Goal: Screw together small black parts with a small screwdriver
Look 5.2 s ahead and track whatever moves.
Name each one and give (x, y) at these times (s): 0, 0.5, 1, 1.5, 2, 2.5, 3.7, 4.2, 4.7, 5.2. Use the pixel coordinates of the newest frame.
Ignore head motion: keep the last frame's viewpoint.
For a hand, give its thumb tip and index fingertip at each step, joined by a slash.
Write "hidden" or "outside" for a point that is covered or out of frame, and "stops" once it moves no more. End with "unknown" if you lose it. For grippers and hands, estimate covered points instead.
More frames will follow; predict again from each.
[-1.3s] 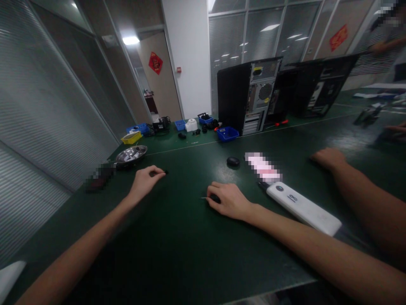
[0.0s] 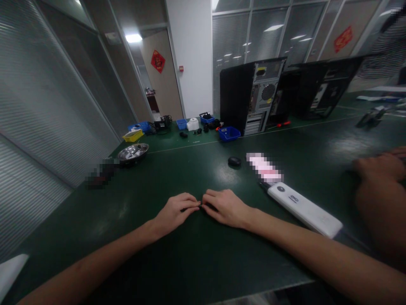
small black screwdriver: (209, 204) (210, 201) (209, 201) (213, 198) stops
small black part: (200, 205) (200, 204) (200, 203) (200, 203) (202, 204) (154, 172) hidden hidden hidden hidden
left hand: (197, 209)/(204, 205) (196, 206)/(202, 200) (196, 206)/(202, 200) (197, 207)/(206, 195) (198, 208)/(205, 203) (152, 176)/(156, 171) (129, 173)/(132, 171) stops
right hand: (205, 207)/(206, 206) (206, 203)/(205, 201) (205, 203)/(204, 202) (209, 200)/(210, 199) (213, 199)/(215, 199) stops

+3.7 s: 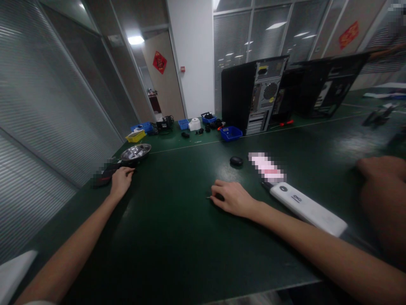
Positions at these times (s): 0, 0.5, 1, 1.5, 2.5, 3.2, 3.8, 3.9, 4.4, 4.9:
small black part: hidden hidden hidden hidden (167, 171) (202, 201) stops
left hand: (132, 172)/(135, 171) (133, 172)/(136, 170) (133, 172)/(135, 170) (132, 172)/(134, 171) (163, 173)/(166, 172) (200, 204)/(202, 198) (198, 205)/(203, 202) (198, 206)/(204, 203) (199, 207)/(206, 205) (200, 207)/(207, 197)
right hand: (213, 199)/(216, 198) (213, 200)/(216, 199) (213, 199)/(215, 198) (213, 199)/(216, 199) (213, 199)/(215, 198) (212, 200)/(213, 200) (210, 202)/(211, 202) (210, 203)/(211, 202) (207, 205)/(209, 205) (209, 200)/(209, 199)

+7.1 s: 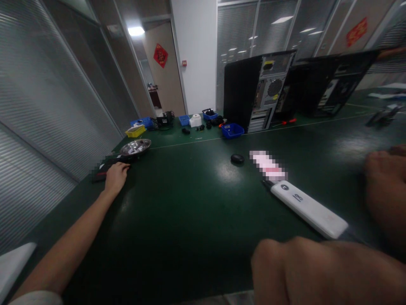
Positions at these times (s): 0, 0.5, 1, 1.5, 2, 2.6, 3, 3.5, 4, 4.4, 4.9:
small black screwdriver: hidden hidden (256, 262) (207, 210) (207, 209) (208, 209) (208, 209) (208, 197) (212, 194) (213, 194) (211, 197)
small black part: hidden hidden hidden hidden (127, 168) (124, 168) (125, 168) (158, 169) (198, 194) (200, 197) (201, 198)
left hand: (128, 168)/(130, 167) (128, 168)/(129, 167) (129, 168)/(130, 166) (128, 168)/(129, 167) (131, 167)/(131, 167) (130, 167)/(129, 167) (129, 167)/(128, 169) (157, 171)/(158, 170) (196, 197)/(198, 194) (196, 198)/(201, 194) (197, 201)/(203, 198)

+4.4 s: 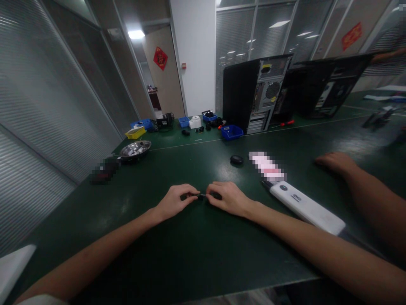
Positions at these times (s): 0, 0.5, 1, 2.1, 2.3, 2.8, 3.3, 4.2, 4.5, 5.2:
small black part: (200, 197) (201, 199) (202, 196) (157, 167) (135, 168) hidden hidden hidden hidden hidden
small black part: hidden hidden hidden hidden hidden hidden hidden (133, 169) (139, 169) (199, 197)
left hand: (196, 199)/(201, 195) (197, 202)/(204, 198) (196, 200)/(206, 191) (155, 170)/(158, 165) (137, 169)/(138, 166) (133, 168)/(135, 167) (135, 169)/(136, 167) (134, 168)/(133, 169) (141, 168)/(140, 169) (196, 200)/(198, 194)

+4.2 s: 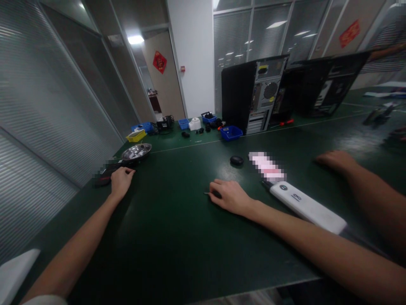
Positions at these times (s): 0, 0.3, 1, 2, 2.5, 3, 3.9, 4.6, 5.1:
small black part: (134, 172) (140, 172) (199, 199) (201, 201) (201, 198) (200, 196) (135, 171) hidden hidden
left hand: (135, 171)/(134, 172) (142, 171)/(141, 172) (197, 201)/(198, 196) (196, 204)/(203, 200) (197, 203)/(208, 193) (196, 202)/(205, 194) (137, 171)/(138, 169) (134, 172)/(136, 171) (131, 171)/(134, 170)
right hand: (211, 196)/(213, 195) (211, 196)/(213, 195) (210, 199)/(210, 198) (206, 202)/(206, 201) (209, 197)/(210, 196) (213, 193)/(215, 193) stops

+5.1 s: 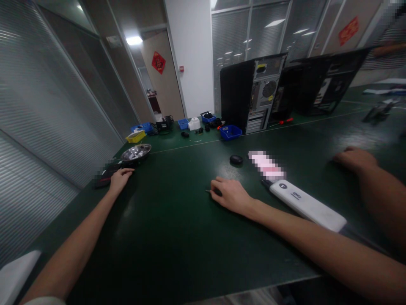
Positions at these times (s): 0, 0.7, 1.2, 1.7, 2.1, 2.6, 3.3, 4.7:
small black screwdriver: (216, 191) (216, 191) (215, 192) (213, 196) (211, 195) (212, 199) (212, 196) (214, 193)
small black part: hidden (139, 173) (195, 195) (199, 197) stops
left hand: (131, 172)/(133, 171) (140, 173)/(139, 170) (191, 191)/(191, 191) (197, 199)/(199, 194) (196, 199)/(201, 196) (197, 199)/(203, 197) (197, 200)/(202, 197) (197, 200)/(206, 192)
right hand: (212, 193)/(215, 193) (212, 193)/(215, 193) (211, 193)/(213, 192) (210, 198)/(211, 197) (208, 198)/(208, 196) (208, 201)/(209, 199) (209, 199)/(209, 198) (212, 195)/(214, 194)

